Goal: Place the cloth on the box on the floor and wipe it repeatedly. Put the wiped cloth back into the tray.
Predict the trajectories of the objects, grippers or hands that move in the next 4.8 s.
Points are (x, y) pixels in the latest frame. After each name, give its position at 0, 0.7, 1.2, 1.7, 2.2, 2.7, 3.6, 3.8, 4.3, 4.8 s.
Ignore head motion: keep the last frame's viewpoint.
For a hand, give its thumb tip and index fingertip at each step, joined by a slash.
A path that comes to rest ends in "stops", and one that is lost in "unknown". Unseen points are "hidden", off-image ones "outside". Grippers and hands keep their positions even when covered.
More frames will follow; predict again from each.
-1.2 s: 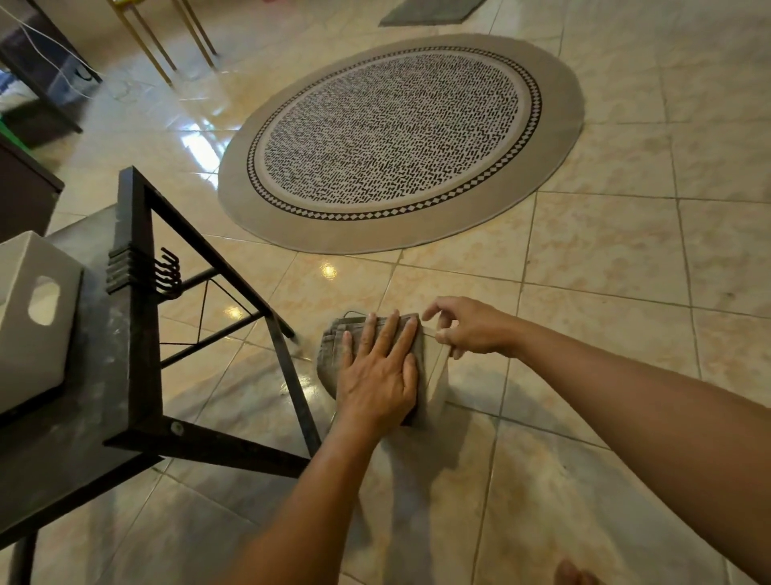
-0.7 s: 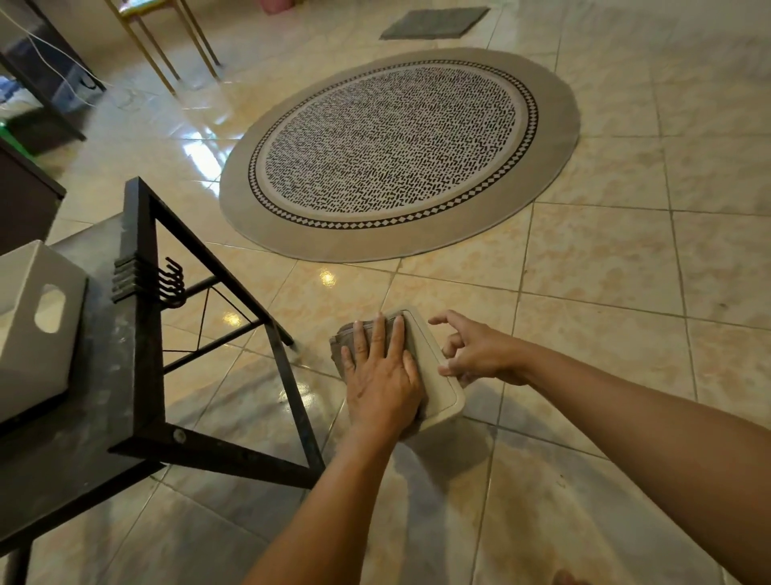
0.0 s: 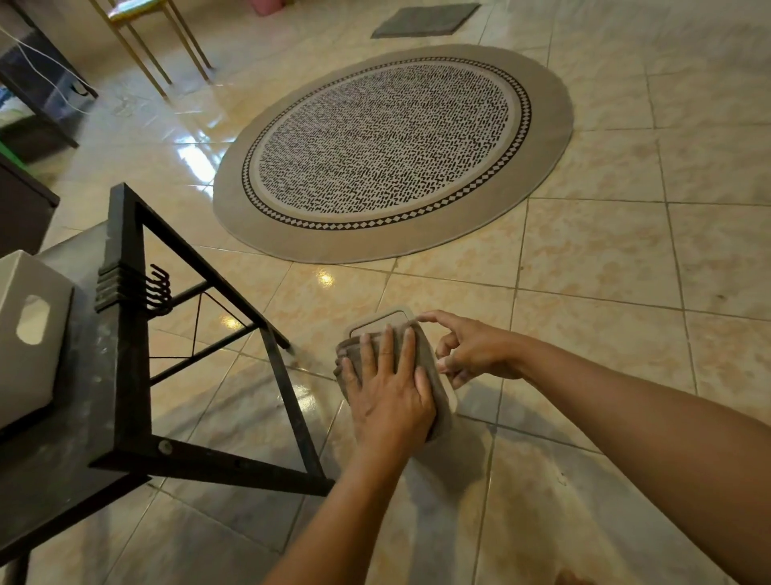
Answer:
folded gray-brown cloth: (390, 381) (372, 358) (383, 377) (370, 359) (390, 397) (379, 373) (373, 368) (384, 376) (422, 364) (384, 338)
left hand: (420, 363)/(403, 323) (395, 342)/(371, 304) (422, 360)/(407, 318) (408, 335)/(384, 295) (426, 372)/(396, 335) (408, 353)/(382, 313) (404, 344)/(377, 304) (387, 348)/(348, 314) (404, 347)/(398, 360) (394, 333)/(383, 329)
right hand: (440, 368)/(417, 316) (432, 372)/(413, 316) (434, 360)/(407, 305) (430, 360)/(406, 305) (431, 361)/(406, 309) (425, 361)/(404, 307) (424, 365)/(402, 306) (427, 362)/(405, 306) (468, 346)/(441, 294) (453, 321)/(454, 285)

